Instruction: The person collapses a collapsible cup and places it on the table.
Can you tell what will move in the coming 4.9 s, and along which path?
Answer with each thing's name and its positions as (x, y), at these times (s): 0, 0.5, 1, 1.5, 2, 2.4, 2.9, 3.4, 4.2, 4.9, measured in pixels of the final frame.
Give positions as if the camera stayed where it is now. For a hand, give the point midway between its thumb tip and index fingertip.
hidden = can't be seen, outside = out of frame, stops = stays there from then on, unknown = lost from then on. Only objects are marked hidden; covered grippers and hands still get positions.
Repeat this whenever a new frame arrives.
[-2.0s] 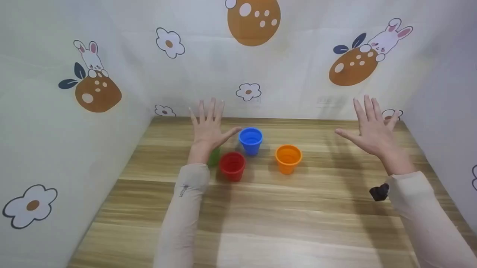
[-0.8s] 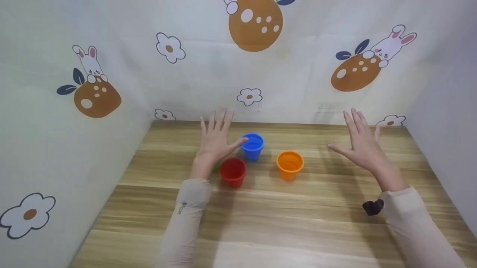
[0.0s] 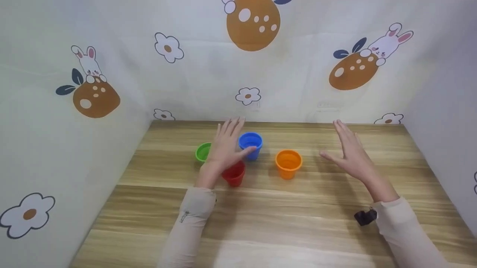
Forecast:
orange collapsible cup: (288, 163) (288, 163) (288, 163) (288, 163) (288, 163) (288, 163) (289, 163) (289, 163) (295, 172) (291, 177)
left hand: (247, 135) (257, 139) (266, 149) (278, 156) (282, 161) (281, 161) (280, 161) (281, 161) (286, 167) (289, 171)
right hand: (324, 139) (316, 144) (306, 151) (299, 160) (297, 163) (297, 165) (297, 166) (298, 167) (301, 165) (297, 168)

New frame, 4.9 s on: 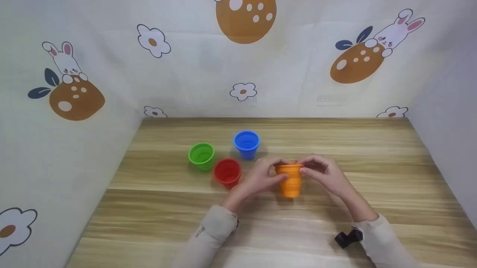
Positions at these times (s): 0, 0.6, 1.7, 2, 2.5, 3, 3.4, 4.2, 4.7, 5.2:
orange collapsible cup: (290, 179) (290, 181) (293, 178) (293, 176) (295, 174) (291, 170) (292, 169) (295, 176) (293, 177) (292, 171)
left hand: (287, 173) (285, 174) (285, 170) (286, 169) (286, 167) (282, 164) (282, 163) (287, 167) (287, 168) (283, 163)

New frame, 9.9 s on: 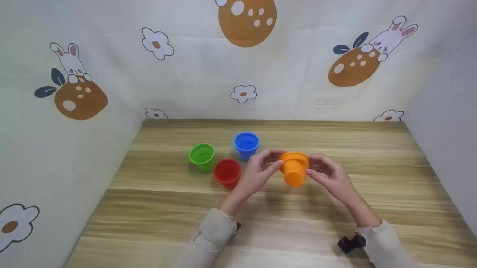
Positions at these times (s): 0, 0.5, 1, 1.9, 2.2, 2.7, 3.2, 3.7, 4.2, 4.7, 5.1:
left hand: (283, 159) (283, 162) (285, 165) (287, 168) (283, 164) (282, 163) (282, 164) stops

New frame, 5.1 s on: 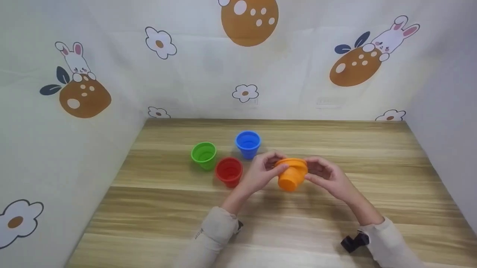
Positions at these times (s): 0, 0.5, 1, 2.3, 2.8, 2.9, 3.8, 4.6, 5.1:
left hand: (286, 165) (286, 164) (288, 168) (291, 174) (287, 172) (286, 170) (286, 169) (283, 167) (283, 166)

